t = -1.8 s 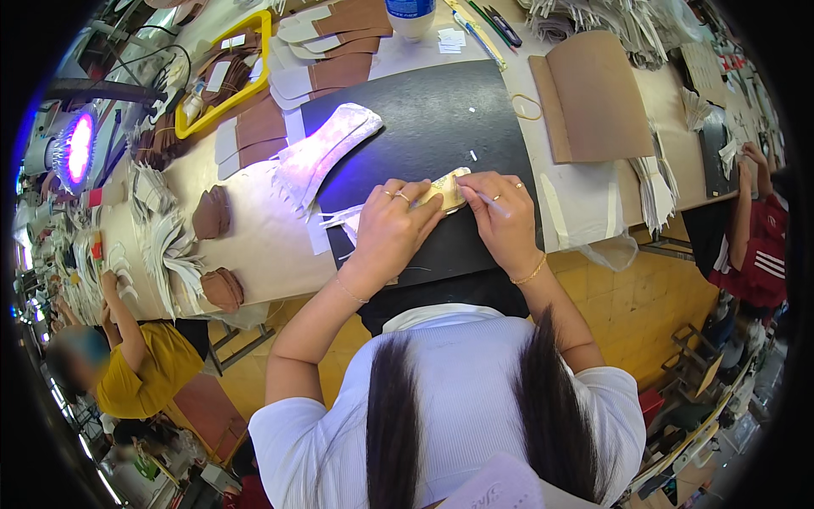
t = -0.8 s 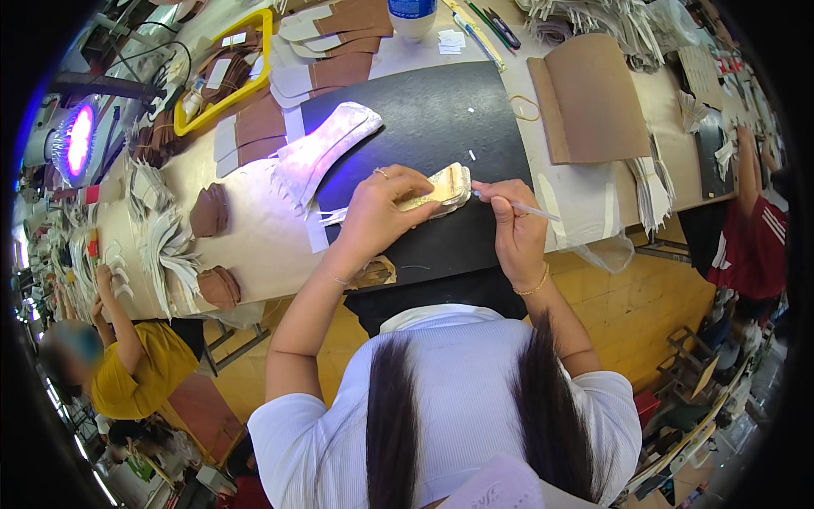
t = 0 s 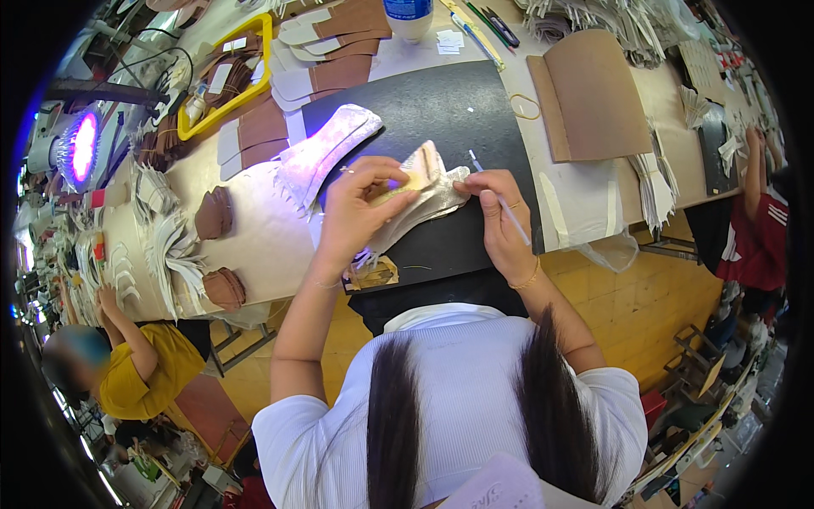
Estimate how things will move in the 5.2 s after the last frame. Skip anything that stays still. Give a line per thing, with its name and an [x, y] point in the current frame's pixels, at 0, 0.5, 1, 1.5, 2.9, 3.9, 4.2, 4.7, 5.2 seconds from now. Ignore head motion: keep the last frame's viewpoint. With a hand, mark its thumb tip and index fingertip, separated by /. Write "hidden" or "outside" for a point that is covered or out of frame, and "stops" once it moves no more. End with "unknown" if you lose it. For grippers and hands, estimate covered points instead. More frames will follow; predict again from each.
yellowish marking template: [399, 186] [319, 134] [435, 196] [435, 195] [428, 194] [438, 194] stops
thin translucent marking pen: [501, 200] [500, 202] [516, 197] [502, 197] [504, 200] [515, 199] [513, 198] [494, 197] [513, 213]
white fabric shoe piece: [385, 199] [313, 149] [327, 152] [327, 152] [327, 152] hidden hidden hidden hidden
white fabric shoe piece: [413, 214] [413, 214] [409, 208] [408, 208] [406, 205] [327, 152] stops
left hand: [410, 196]/[403, 179] [330, 148]/[321, 134] [432, 214]/[430, 201] [431, 214]/[430, 202] [428, 217]/[424, 194] [442, 218]/[436, 192] [447, 217]/[441, 190] [445, 213]/[445, 191] [442, 210]/[440, 192]
right hand: [477, 190]/[469, 181] [480, 190]/[470, 181] [497, 185]/[483, 176] [473, 188]/[468, 182] [482, 189]/[475, 180] [494, 185]/[486, 174] [495, 185]/[483, 175] [468, 188]/[466, 181] [484, 200]/[478, 196]

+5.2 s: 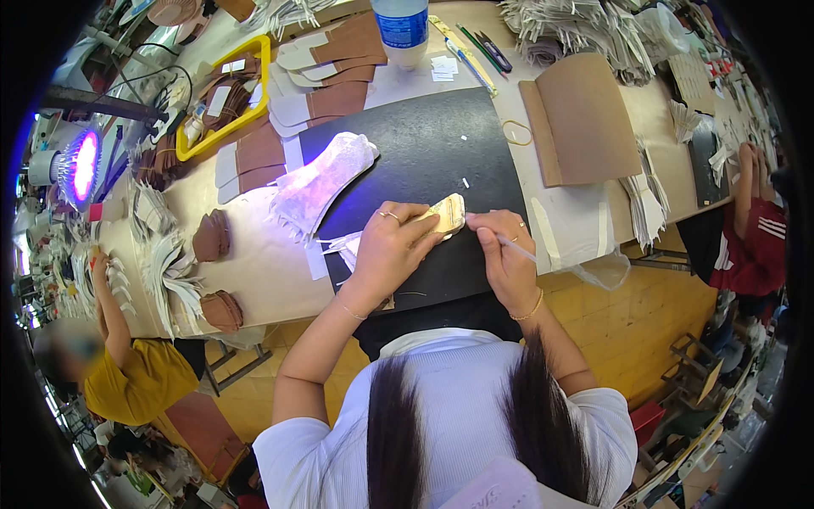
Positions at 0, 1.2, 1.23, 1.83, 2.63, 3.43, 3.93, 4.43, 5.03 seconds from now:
yellowish marking template: [434, 219] [313, 173] [319, 172] [432, 218] [435, 216] [403, 207] [332, 170] [424, 222] [426, 224]
thin translucent marking pen: [505, 239] [487, 243] [487, 240] [506, 223] [486, 230] [502, 236] [494, 235] [498, 232] [479, 233]
white fabric shoe piece: [404, 237] [304, 194] [308, 193] [323, 180] [323, 180] [323, 180] hidden hidden hidden
white fabric shoe piece: hidden [396, 247] [396, 247] [404, 235] [403, 235] [388, 222] [320, 183] stops
left hand: [436, 236]/[434, 219] [315, 187]/[302, 165] [323, 185]/[312, 164] [436, 238]/[434, 223] [439, 234]/[439, 220] [411, 221]/[406, 200] [342, 191]/[334, 177] [426, 242]/[422, 230] [427, 241]/[425, 228]
right hand: [477, 227]/[471, 223] [466, 228]/[456, 216] [468, 227]/[459, 214] [492, 212]/[477, 200] [461, 219]/[462, 212] [474, 225]/[469, 216] [469, 223]/[464, 214] [477, 219]/[467, 211] [453, 224]/[451, 216]

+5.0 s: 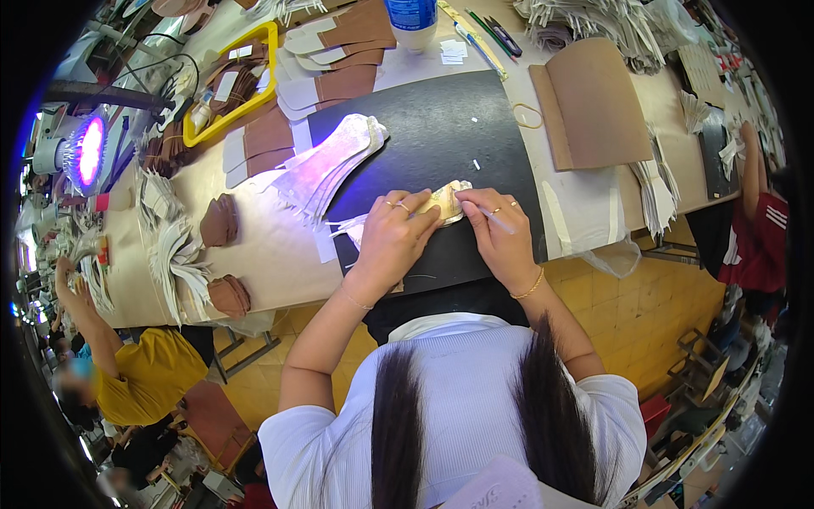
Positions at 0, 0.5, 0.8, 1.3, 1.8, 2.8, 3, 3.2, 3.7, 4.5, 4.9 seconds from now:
yellowish marking template: [436, 206] [439, 205] [394, 183] [359, 167] [336, 145] [437, 209] [437, 208] [437, 209] [438, 208] [404, 199] [335, 145]
thin translucent marking pen: [490, 215] [508, 236] [501, 229] [517, 218] [516, 214] [524, 212] [520, 211] [510, 209] [482, 214] [499, 215] [503, 214]
white fabric shoe piece: hidden hidden [410, 222] [410, 222] [410, 222] [410, 224] [410, 223] [410, 224] [411, 222] [386, 215] [325, 161]
left hand: [437, 224]/[435, 211] [438, 221]/[435, 209] [398, 203]/[387, 188] [349, 175]/[341, 157] [345, 166]/[336, 151] [431, 232]/[433, 219] [431, 232]/[433, 219] [434, 232]/[433, 218] [435, 229]/[436, 215] [398, 219]/[393, 207] [342, 173]/[336, 159]
right hand: [464, 205]/[462, 197] [475, 222]/[472, 218] [475, 216]/[469, 213] [494, 208]/[488, 206] [495, 205]/[485, 202] [499, 200]/[489, 198] [494, 200]/[486, 198] [484, 201]/[478, 197] [460, 206]/[462, 203] [476, 202]/[464, 196] [479, 200]/[469, 192]

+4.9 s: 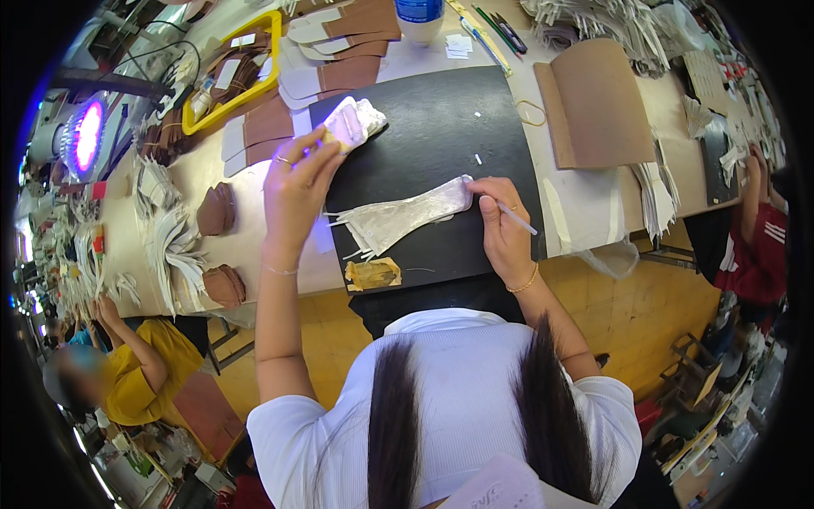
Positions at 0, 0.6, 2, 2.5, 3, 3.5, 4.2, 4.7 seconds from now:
yellowish marking template: [336, 135] [437, 200] [321, 169] [323, 129] [435, 197] stops
thin translucent marking pen: [504, 209] [509, 203] [504, 214] [512, 210] [516, 200] [513, 199] [483, 213] [513, 215]
white fabric shoe piece: [406, 215] [409, 215] [311, 174] [313, 145] [321, 148] stops
left hand: [342, 163]/[337, 149] [435, 224]/[436, 209] [334, 183]/[323, 159] [321, 142]/[314, 123] [431, 218]/[432, 202] [440, 219]/[441, 206] [441, 218]/[441, 205] [435, 212]/[430, 195]
right hand: [479, 194]/[470, 186] [490, 191]/[477, 184] [482, 202]/[472, 196] [487, 198]/[482, 194] [497, 188]/[486, 182] [493, 188]/[483, 184] [464, 200]/[464, 196] [492, 202]/[483, 197]

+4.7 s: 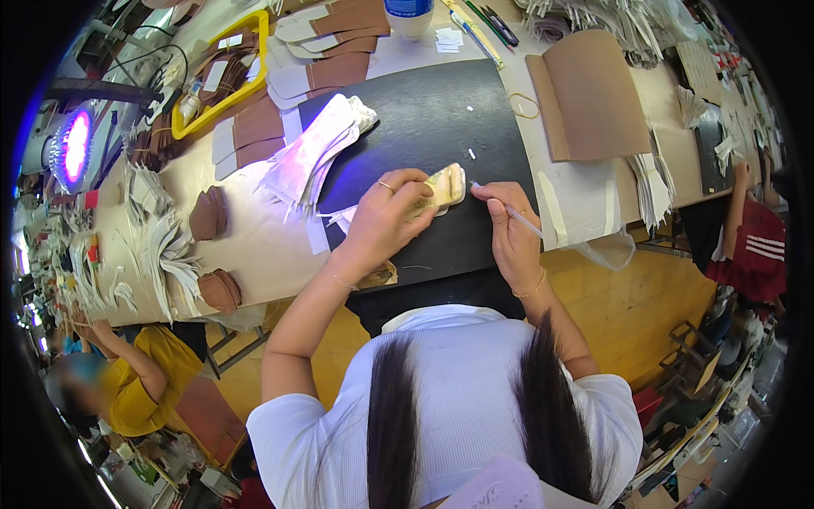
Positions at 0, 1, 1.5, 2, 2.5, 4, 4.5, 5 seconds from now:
yellowish marking template: [435, 191] [417, 195] [409, 190] [325, 175] [340, 135] [431, 186] stops
thin translucent marking pen: [509, 210] [495, 204] [491, 207] [475, 216] [503, 202] [501, 200] [499, 197] [497, 194]
white fabric shoe piece: [403, 207] [401, 205] [395, 201] [314, 185] [317, 141] [312, 146] stops
left hand: [429, 209]/[424, 192] [419, 210]/[411, 179] [418, 208]/[406, 172] [341, 191]/[328, 164] [351, 159]/[348, 141] [435, 206]/[431, 194] stops
right hand: [488, 198]/[478, 193] [475, 190]/[470, 180] [470, 193]/[467, 177] [451, 200]/[447, 186] [489, 193]/[476, 179] [489, 190]/[473, 182] unknown

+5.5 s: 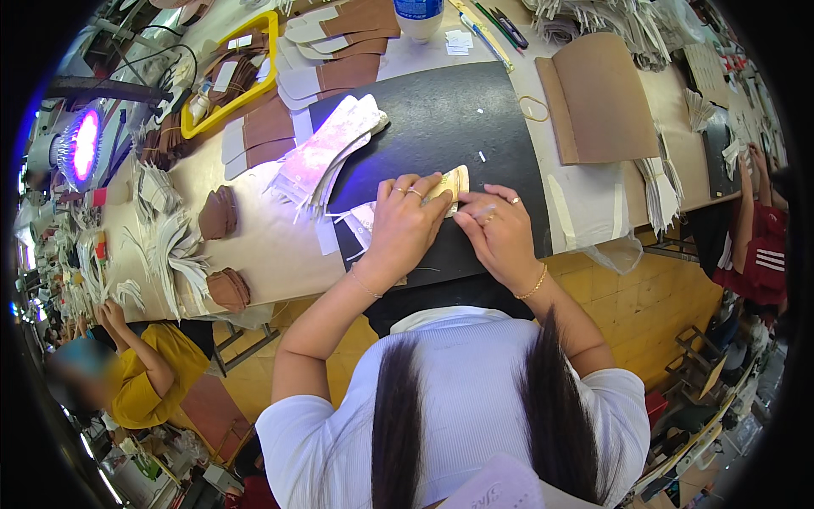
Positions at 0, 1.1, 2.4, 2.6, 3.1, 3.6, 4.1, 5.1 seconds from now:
yellowish marking template: [443, 188] [413, 190] [436, 206] [439, 200] [448, 198] [390, 176] [377, 139] [419, 207]
thin translucent marking pen: [481, 215] [533, 190] [457, 222] [435, 267] [400, 155] stops
white fabric shoe piece: [411, 205] [322, 153] [322, 153] [322, 153] [322, 153] hidden hidden hidden
left hand: [445, 209]/[445, 196] [411, 207]/[411, 192] [430, 226]/[438, 211] [430, 220]/[438, 207] [442, 213]/[444, 191] [396, 199]/[386, 174] [377, 164]/[367, 130] [346, 184]/[319, 147]
right hand: [459, 210]/[462, 207] [508, 180]/[496, 181] [450, 207]/[456, 203] [439, 243]/[443, 238] [511, 137]/[494, 115] [529, 98]/[537, 99] [553, 113]/[553, 116] [452, 162]/[451, 144]

